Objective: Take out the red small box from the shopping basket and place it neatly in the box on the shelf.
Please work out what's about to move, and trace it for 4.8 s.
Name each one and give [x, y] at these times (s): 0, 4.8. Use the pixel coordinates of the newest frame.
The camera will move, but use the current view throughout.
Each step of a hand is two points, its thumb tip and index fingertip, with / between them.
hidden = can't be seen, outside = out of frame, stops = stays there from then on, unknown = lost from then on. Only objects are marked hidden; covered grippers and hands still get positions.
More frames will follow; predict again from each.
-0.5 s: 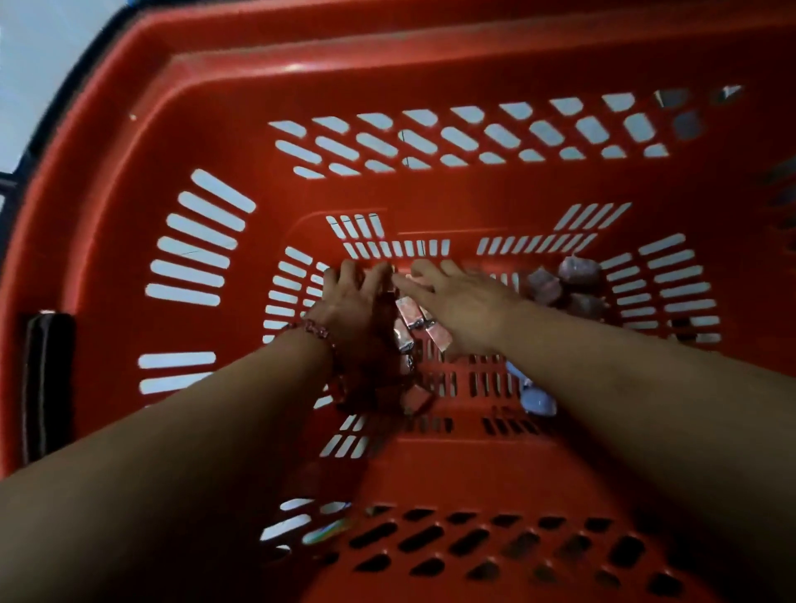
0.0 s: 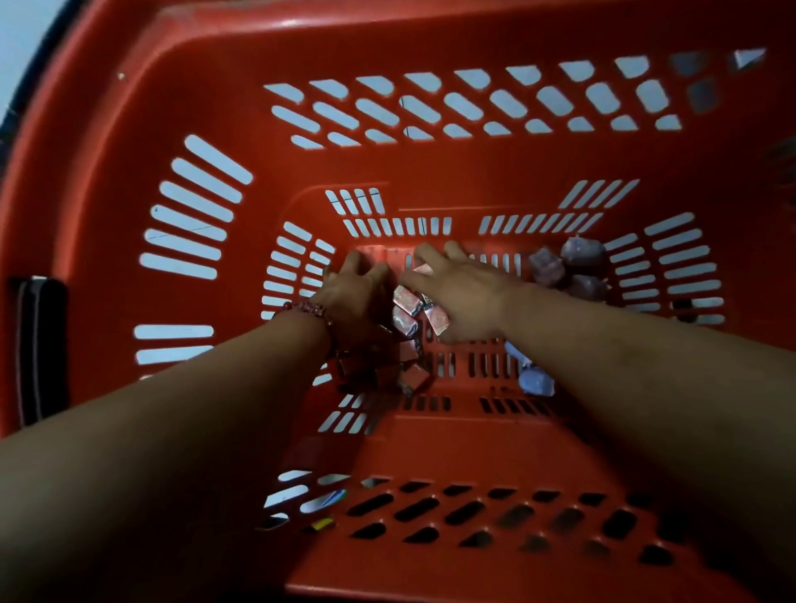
handful of small red boxes: [408, 313] [378, 317]
left hand: [389, 340]/[388, 276] [387, 290]/[389, 303]
right hand: [443, 332]/[400, 276] [391, 298]/[388, 299]

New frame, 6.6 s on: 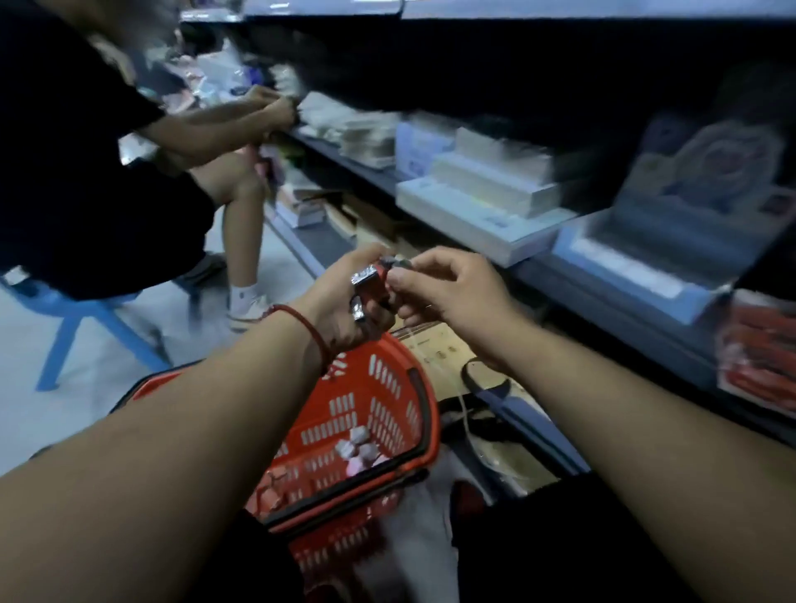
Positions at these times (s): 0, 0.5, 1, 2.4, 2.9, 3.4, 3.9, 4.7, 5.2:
handful of small red boxes: [369, 291] [552, 254] [612, 284] [679, 333] [687, 334] [671, 331] [666, 331] [668, 337] [670, 339]
small red box with black end: hidden [584, 243] [713, 237] [784, 345] [788, 345] [792, 346] stops
small red box with black end: hidden hidden hidden [739, 318] [755, 321] outside outside outside outside
left hand: [396, 255]/[396, 275] [574, 217]/[586, 249] [660, 235]/[645, 261] [734, 275]/[709, 312] [739, 268]/[732, 307] [727, 267]/[724, 302] [725, 267]/[716, 293] [729, 274]/[718, 303] [730, 276]/[719, 316]
right hand: [393, 276]/[402, 281] [596, 233]/[577, 242] [721, 247]/[712, 230] [781, 355]/[792, 339] [771, 326]/[762, 313] outside outside outside outside

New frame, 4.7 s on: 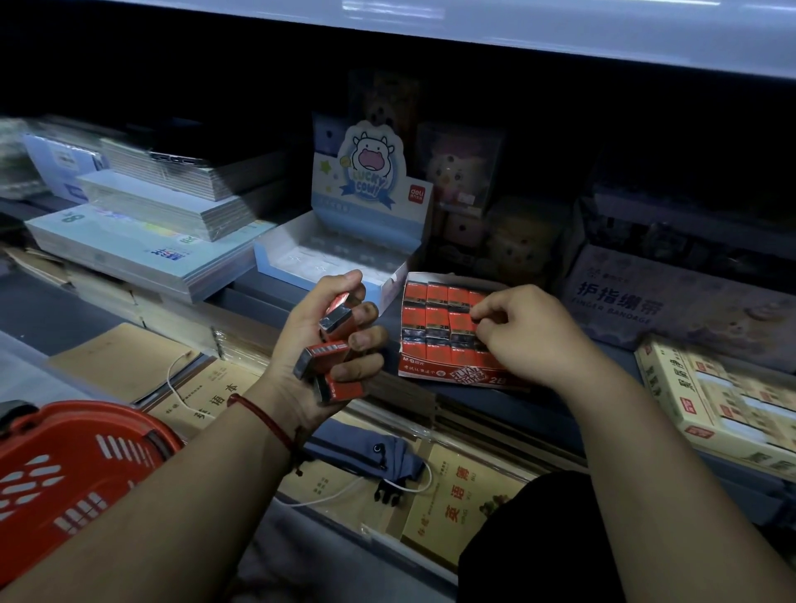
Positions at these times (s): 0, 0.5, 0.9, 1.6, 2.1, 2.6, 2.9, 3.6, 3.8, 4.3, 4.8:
handful of small red boxes: [330, 352] [333, 352] [342, 364] [344, 352] [350, 353] [352, 353] [351, 361] [354, 352] [355, 352] [361, 354] [362, 354]
small red box with black end: hidden hidden [358, 323] [471, 307] [486, 320] [484, 323] hidden hidden hidden [483, 323] [483, 323]
small red box with black end: hidden hidden hidden hidden hidden hidden hidden [417, 293] [430, 292] [511, 319] [508, 330]
left hand: [364, 275]/[359, 307] [366, 276]/[363, 318] [378, 285]/[393, 313] [379, 286]/[366, 323] [384, 290]/[371, 330] [386, 291]/[374, 331] [391, 293]/[407, 311] [386, 288]/[379, 324] [387, 287]/[376, 319] [391, 290]/[376, 327] [394, 291]/[378, 328]
right hand: [482, 316]/[466, 315] [463, 316]/[461, 286] [360, 331]/[349, 316] [479, 290]/[480, 286] [490, 302]/[499, 300] [475, 331]/[480, 305] [367, 357]/[351, 315] [430, 289]/[418, 272] [443, 293]/[441, 288] [516, 304]/[528, 319] [508, 314]/[522, 332]

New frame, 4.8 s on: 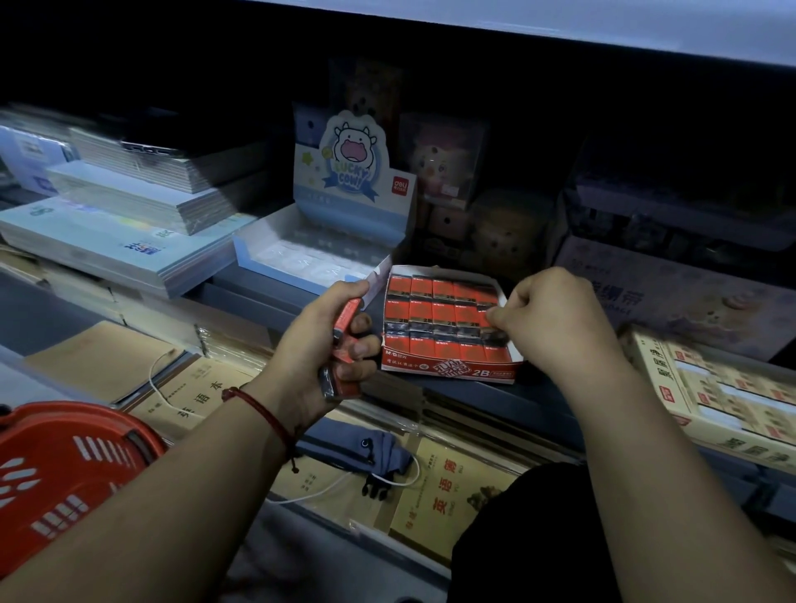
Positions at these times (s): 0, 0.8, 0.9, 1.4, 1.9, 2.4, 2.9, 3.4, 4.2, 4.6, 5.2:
handful of small red boxes: [343, 348] [340, 344] [337, 344] [340, 349] [344, 350] [343, 351] [341, 352] [337, 359] [344, 367] stops
small red box with black end: hidden [361, 307] [367, 301] [426, 305] [401, 337] [397, 337] hidden hidden [398, 339] stops
small red box with black end: hidden hidden hidden hidden hidden hidden hidden [348, 321] [420, 331] [424, 340] [424, 339]
left hand: [376, 284]/[360, 321] [342, 265]/[375, 308] [326, 261]/[366, 300] [337, 269]/[351, 307] [352, 276]/[358, 310] [351, 278]/[359, 309] [342, 273]/[368, 309] [347, 255]/[389, 302] [358, 277]/[385, 309] [359, 276]/[386, 310] [344, 271]/[385, 302]
right hand: [491, 306]/[505, 324] [359, 308]/[364, 291] [384, 302]/[384, 291] [434, 305]/[445, 286] [395, 329]/[432, 343] [403, 324]/[407, 320] [368, 323]/[361, 315] [361, 307]/[362, 302] [417, 337]/[433, 311] [413, 345]/[434, 328] [407, 312]/[404, 307]

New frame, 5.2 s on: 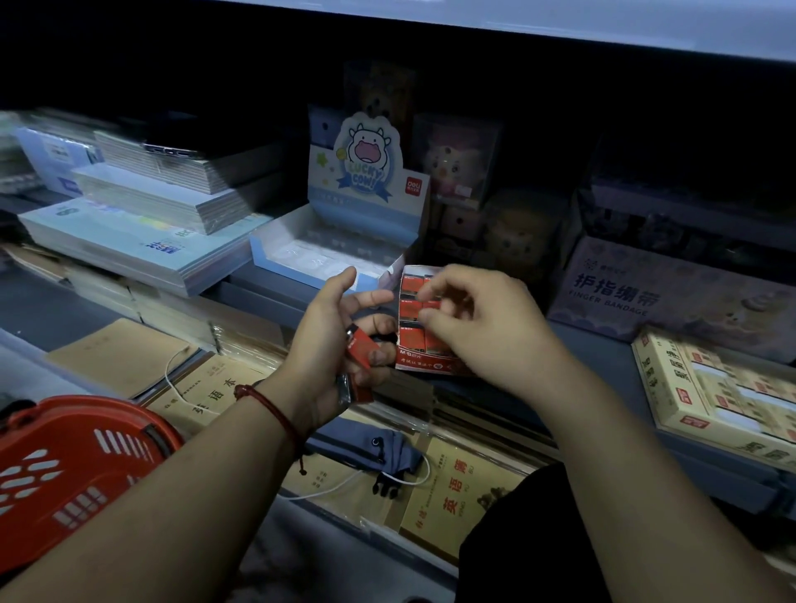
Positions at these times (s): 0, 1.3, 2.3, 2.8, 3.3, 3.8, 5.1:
small red box with black end: hidden [356, 390] [355, 380] [402, 290] [489, 322] [488, 340] [488, 339]
red cardboard display box: [455, 324] [455, 324] [455, 324] [455, 324] [455, 324] [455, 324] [469, 314]
left hand: [359, 270]/[398, 301] [366, 268]/[405, 302] [349, 261]/[389, 287] [342, 248]/[384, 267] [434, 378]/[432, 329] [425, 368]/[430, 320] [426, 359]/[423, 313]
right hand: [420, 312]/[418, 306] [458, 336]/[468, 335] [397, 337]/[391, 312] [383, 318]/[399, 298] [485, 319]/[501, 306] [491, 342]/[504, 332] [478, 364]/[490, 334]

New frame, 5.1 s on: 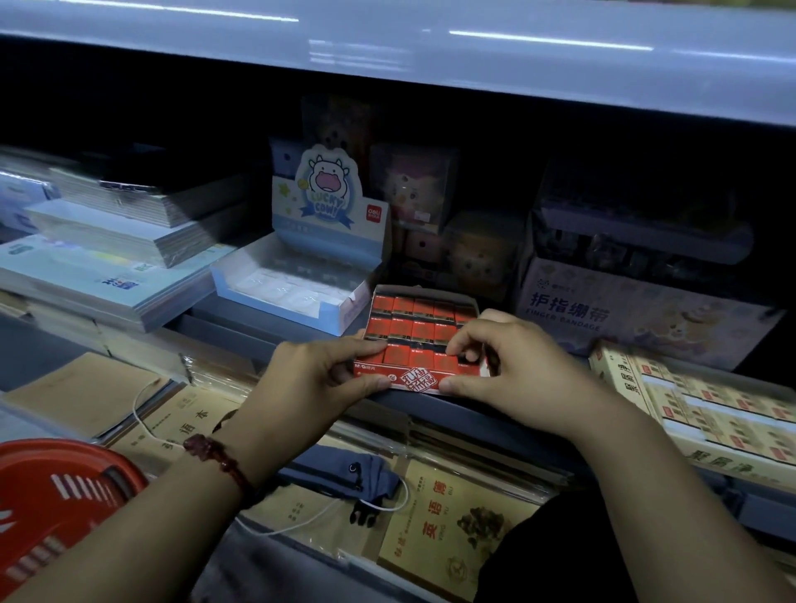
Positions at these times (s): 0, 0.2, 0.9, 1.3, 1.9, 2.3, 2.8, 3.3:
red cardboard display box: [420, 341] [418, 340] [381, 368] hidden hidden hidden hidden hidden
left hand: [385, 385]/[384, 338] [377, 381]/[374, 324] [47, 480]/[28, 390] outside outside outside outside outside
right hand: [437, 387]/[449, 357] [429, 386]/[441, 348] [37, 481]/[32, 380] outside outside outside outside outside

